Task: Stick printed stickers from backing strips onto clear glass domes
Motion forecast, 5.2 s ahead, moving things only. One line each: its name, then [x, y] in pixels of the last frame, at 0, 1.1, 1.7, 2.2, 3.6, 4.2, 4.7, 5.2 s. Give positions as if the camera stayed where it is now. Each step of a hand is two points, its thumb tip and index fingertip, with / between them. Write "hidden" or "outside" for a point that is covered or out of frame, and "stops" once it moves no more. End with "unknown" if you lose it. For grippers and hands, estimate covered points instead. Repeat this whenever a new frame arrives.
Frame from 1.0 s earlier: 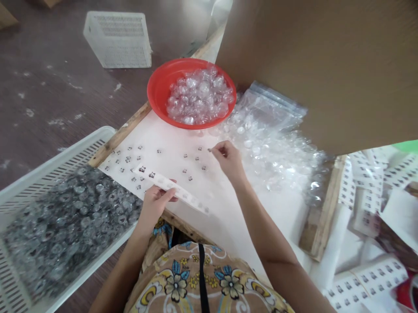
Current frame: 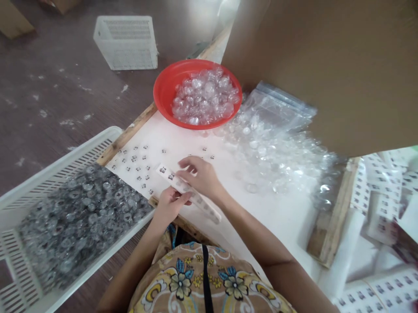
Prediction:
white sticker backing strip: [188, 192] [182, 190] [187, 197] [183, 192] [160, 227] [156, 182] [138, 181] [142, 181]
small printed sticker: [171, 177] [224, 161] [222, 161] [222, 161] [222, 161] [222, 161] hidden hidden
small printed sticker: [163, 170] [156, 167] [170, 172] [219, 173] hidden hidden hidden hidden
left hand: [192, 193]/[190, 193] [189, 190]/[187, 186] [197, 199]/[192, 203] [188, 192]/[186, 188] [183, 199]/[186, 209] [172, 181]/[171, 176] [153, 177]/[150, 173] [156, 177]/[152, 173]
right hand: [184, 169]/[183, 165] [228, 161]/[225, 161] [173, 173]/[171, 174] [221, 172]/[223, 174] [189, 188]/[186, 194] [201, 178]/[198, 175] [219, 169]/[220, 170] [219, 194]/[220, 194]

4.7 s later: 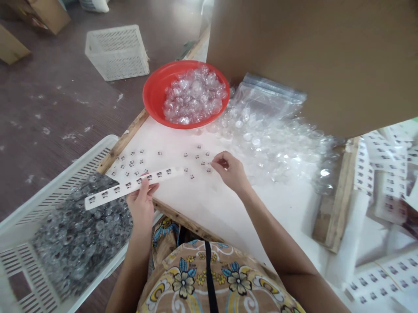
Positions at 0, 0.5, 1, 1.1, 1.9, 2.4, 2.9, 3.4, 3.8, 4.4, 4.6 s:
white sticker backing strip: [135, 185] [138, 185] [135, 184] [133, 184] [117, 185] [120, 184] [129, 179] [133, 180] [134, 180] [137, 179] [137, 180]
left hand: [148, 180]/[146, 177] [151, 180]/[148, 177] [148, 179]/[145, 176] [146, 179]/[142, 176] [128, 177]/[126, 176] [130, 175]/[128, 174] [140, 173]/[136, 172] [142, 174]/[138, 172] [144, 173]/[140, 171] [147, 173]/[143, 170] [147, 175]/[142, 172]
right hand: [212, 165]/[213, 166] [217, 189]/[218, 190] [204, 178]/[200, 171] [204, 176]/[207, 165] [171, 153]/[167, 143] [189, 143]/[185, 134] [210, 138]/[205, 133] [206, 159]/[204, 146] [213, 161]/[210, 149] stops

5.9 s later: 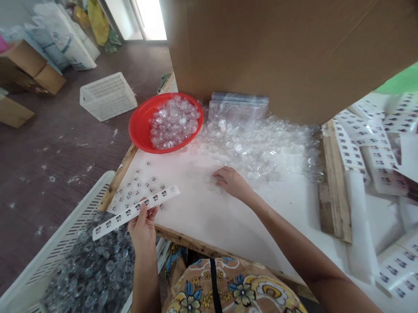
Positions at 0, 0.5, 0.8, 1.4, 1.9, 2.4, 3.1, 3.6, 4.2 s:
right hand: [219, 181]/[213, 177] [212, 189]/[210, 192] [206, 192]/[206, 194] [220, 181]/[215, 178] [210, 184]/[205, 179] [212, 185]/[207, 183] [209, 187]/[206, 183] [213, 188]/[211, 181] [214, 192]/[211, 188]

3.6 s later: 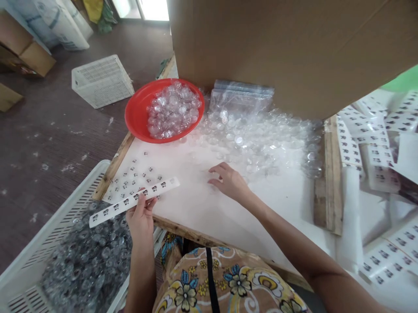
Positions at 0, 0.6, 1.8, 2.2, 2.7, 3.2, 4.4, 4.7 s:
white sticker backing strip: [136, 200] [135, 202] [137, 201] [139, 200] [133, 202] [131, 204] [119, 212] [109, 216]
left hand: [144, 195]/[141, 191] [144, 196]/[139, 193] [146, 195]/[141, 192] [148, 192]/[144, 188] [143, 196]/[139, 193] [139, 196]/[137, 194] [133, 202]/[131, 199] [120, 207]/[118, 205]
right hand: [210, 180]/[209, 174] [212, 184]/[208, 181] [225, 179]/[220, 171] [219, 182]/[215, 180] [197, 164]/[194, 164] [193, 160]/[186, 158] [172, 172]/[173, 173] [170, 173]/[171, 174]

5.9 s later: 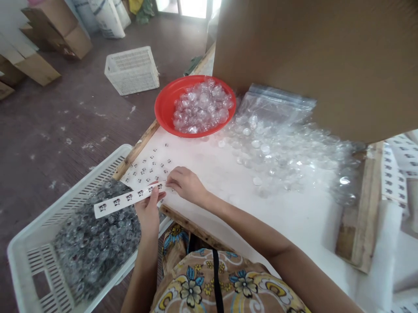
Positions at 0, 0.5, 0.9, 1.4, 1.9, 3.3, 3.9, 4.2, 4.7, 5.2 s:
white sticker backing strip: [138, 196] [136, 193] [137, 194] [151, 191] [154, 191] [164, 186] [164, 188] [167, 188] [179, 189] [183, 189]
left hand: [157, 188]/[155, 183] [148, 187]/[146, 184] [149, 188]/[147, 186] [169, 188]/[167, 181] [161, 187]/[164, 183] [163, 185]/[173, 181] [164, 186]/[173, 182] [167, 187]/[174, 180] [172, 189]/[175, 183] [178, 189]/[181, 190]
right hand: [167, 183]/[166, 185] [200, 176]/[200, 177] [197, 178]/[196, 178] [176, 184]/[173, 185] [203, 156]/[203, 156] [206, 157]/[208, 159] [215, 158]/[213, 157] [216, 155]/[213, 150] [188, 191]/[187, 188] [196, 176]/[196, 178]

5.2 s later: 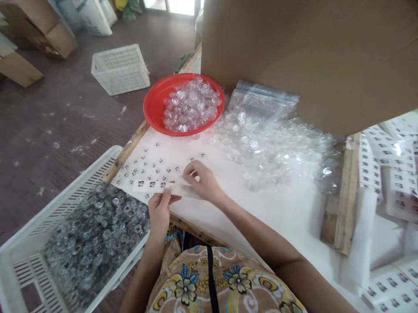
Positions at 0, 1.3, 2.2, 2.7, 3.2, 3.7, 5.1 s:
white sticker backing strip: [174, 189] [183, 191] [177, 192] [181, 194] [173, 189] [182, 198] [174, 194]
left hand: [169, 189]/[173, 189] [180, 191]/[183, 197] [169, 191]/[172, 193] [173, 192]/[177, 193] [187, 195]/[187, 203] [174, 194]/[178, 195] [190, 199]/[188, 207]
right hand: [187, 174]/[187, 177] [181, 184]/[179, 182] [222, 171]/[223, 172] [225, 169]/[221, 158] [172, 187]/[169, 189] [205, 175]/[204, 176] [165, 182]/[165, 185]

